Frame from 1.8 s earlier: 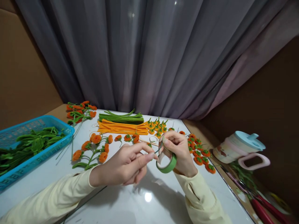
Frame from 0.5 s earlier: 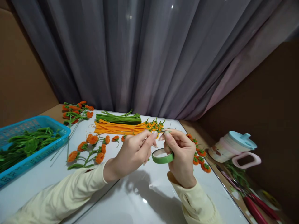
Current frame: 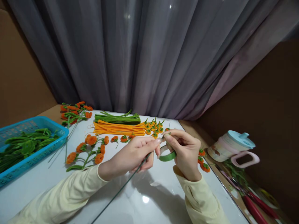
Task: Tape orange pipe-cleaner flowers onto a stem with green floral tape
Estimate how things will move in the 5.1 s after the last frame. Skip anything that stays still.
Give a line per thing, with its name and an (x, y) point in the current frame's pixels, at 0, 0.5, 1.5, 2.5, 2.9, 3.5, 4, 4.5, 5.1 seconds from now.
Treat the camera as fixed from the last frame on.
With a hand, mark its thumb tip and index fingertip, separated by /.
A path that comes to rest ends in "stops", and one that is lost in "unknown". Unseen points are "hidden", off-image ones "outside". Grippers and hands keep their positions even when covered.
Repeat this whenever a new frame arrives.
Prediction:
green floral tape roll: (167, 153) (166, 155) (173, 163) (172, 142) (171, 144) (172, 143) (177, 145) (175, 145) (172, 146)
long green wire stem: (125, 185) (111, 187) (127, 180) (141, 174) (137, 172) (128, 175) (123, 170) (122, 174) (122, 174)
left hand: (162, 140)/(158, 155) (161, 146)/(158, 159) (164, 116)/(157, 137) (164, 134)/(160, 145) (163, 137)/(159, 149) (160, 139)/(159, 157) (163, 138)/(168, 144) (161, 137)/(164, 143) (154, 130)/(153, 136)
right hand: (164, 134)/(164, 135) (161, 137)/(160, 138) (164, 134)/(163, 139) (170, 115)/(167, 113) (162, 120)/(160, 120) (167, 126)/(162, 127) (169, 125)/(169, 129) (163, 126)/(165, 132) (161, 125)/(160, 128)

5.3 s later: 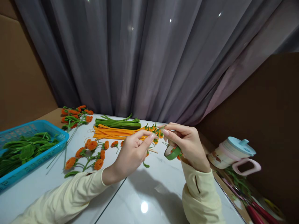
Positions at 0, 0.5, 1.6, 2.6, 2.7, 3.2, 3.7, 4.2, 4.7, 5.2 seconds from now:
green floral tape roll: (172, 152) (170, 154) (167, 162) (168, 158) (169, 161) (178, 158) (189, 161) (173, 156) (170, 159) (172, 159)
long green wire stem: (124, 180) (127, 181) (128, 188) (131, 185) (131, 185) (125, 184) (120, 184) (126, 177) (124, 177) (118, 176)
left hand: (155, 135)/(154, 139) (159, 139)/(164, 146) (161, 146)/(160, 154) (160, 143)/(159, 157) (161, 145)/(160, 159) (161, 145)/(159, 156) (162, 147)/(159, 157) (156, 134)/(154, 143) (152, 133)/(150, 137) (155, 130)/(152, 139)
right hand: (163, 130)/(161, 132) (163, 131)/(160, 131) (163, 135)/(159, 139) (165, 134)/(156, 134) (167, 136)/(158, 139) (167, 137)/(164, 139) (174, 140)/(170, 146) (164, 131)/(161, 134) (160, 128)/(157, 128) (160, 132)/(158, 131)

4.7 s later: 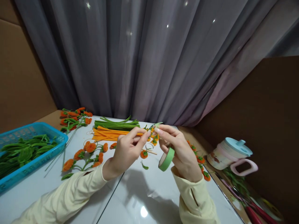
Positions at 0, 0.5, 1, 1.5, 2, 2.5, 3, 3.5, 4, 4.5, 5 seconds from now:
green floral tape roll: (166, 159) (168, 159) (169, 159) (159, 160) (157, 159) (156, 153) (165, 151) (177, 157) (180, 161) (183, 173) (182, 173)
long green wire stem: (121, 177) (116, 176) (114, 176) (109, 182) (113, 180) (113, 178) (108, 171) (121, 189) (110, 192) (112, 191) (162, 155)
left hand: (150, 134)/(147, 138) (152, 131)/(149, 140) (152, 135)/(150, 141) (148, 135)/(147, 140) (148, 133)/(147, 139) (150, 131)/(146, 142) (149, 138)/(147, 144) (163, 152)/(155, 148) (160, 154)/(155, 159) (167, 163)/(163, 172) (159, 159)/(157, 166)
right hand: (157, 129)/(155, 130) (157, 133)/(155, 132) (160, 129)/(159, 136) (155, 129)/(155, 133) (152, 128)/(152, 133) (153, 131)/(154, 131) (160, 136)/(156, 134) (166, 140)/(162, 141) (168, 147)/(164, 149) (171, 163)/(168, 160) (180, 147)/(174, 146)

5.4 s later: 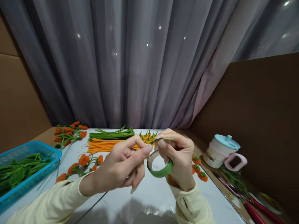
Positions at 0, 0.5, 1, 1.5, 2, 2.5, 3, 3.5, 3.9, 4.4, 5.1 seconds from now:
green floral tape roll: (160, 164) (159, 160) (155, 165) (154, 170) (154, 170) (151, 181) (153, 181) (168, 179) (178, 168) (142, 182) (148, 183)
long green wire stem: (107, 192) (117, 188) (123, 189) (116, 194) (124, 197) (115, 197) (117, 201) (128, 190) (170, 183) (135, 192) (136, 196)
left hand: (150, 147)/(146, 158) (149, 148)/(147, 160) (146, 132)/(134, 147) (141, 148)/(130, 156) (150, 149)/(139, 159) (152, 151)/(136, 156) (157, 159)/(141, 162) (181, 140)/(161, 142) (165, 121)/(153, 130) (132, 148)/(128, 155) (131, 157)/(134, 151)
right hand: (159, 141)/(156, 138) (153, 140)/(149, 140) (141, 144)/(142, 148) (139, 156)/(139, 158) (145, 159)/(141, 161) (143, 161)/(142, 163) (146, 166)/(141, 164) (156, 150)/(155, 159) (153, 134)/(156, 142) (127, 157)/(128, 165) (134, 166)/(131, 170)

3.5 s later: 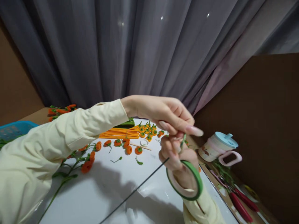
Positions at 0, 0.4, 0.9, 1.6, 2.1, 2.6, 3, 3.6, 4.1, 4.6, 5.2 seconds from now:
green floral tape roll: (185, 180) (207, 173) (149, 176) (155, 177) (150, 179) (153, 176) (140, 170) (133, 172) (139, 169) (140, 166) (137, 169)
long green wire stem: (138, 189) (194, 189) (141, 185) (140, 188) (135, 190) (144, 188) (133, 187) (128, 190) (133, 188) (131, 187) (133, 191)
left hand: (207, 139)/(179, 138) (189, 114)/(170, 123) (137, 139)/(132, 146) (135, 149)/(139, 142) (136, 151)/(136, 146) (137, 146)/(136, 146) (134, 160)/(136, 171) (128, 145)/(128, 147) (126, 148)/(126, 151) (126, 143)/(127, 146) (126, 153)/(126, 161)
right hand: (173, 146)/(166, 155) (171, 127)/(174, 138) (132, 148)/(132, 156) (138, 158)/(134, 161) (132, 161)/(128, 162) (135, 160)/(133, 162) (129, 151)/(128, 152) (120, 153)/(122, 157) (125, 156)/(125, 159) (127, 152)/(128, 155) (125, 158)/(127, 162)

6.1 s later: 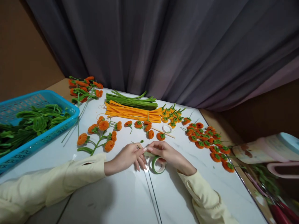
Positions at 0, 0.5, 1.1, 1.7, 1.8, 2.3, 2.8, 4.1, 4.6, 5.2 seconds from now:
long green wire stem: (153, 188) (153, 184) (151, 178) (154, 179) (154, 180) (158, 184) (157, 184) (158, 186) stops
small green bud sprig: (139, 142) (139, 142) (139, 142) (150, 138) (152, 141) (152, 144) (148, 147) (148, 152) hidden hidden
right hand: (146, 147)/(148, 152) (155, 140)/(154, 146) (151, 136)/(144, 134) (154, 139)/(148, 138) (156, 141)/(149, 138) (156, 143)/(153, 144) (153, 145)/(149, 143) (151, 149)/(146, 145) (152, 151)/(147, 151) (152, 149)/(146, 150)

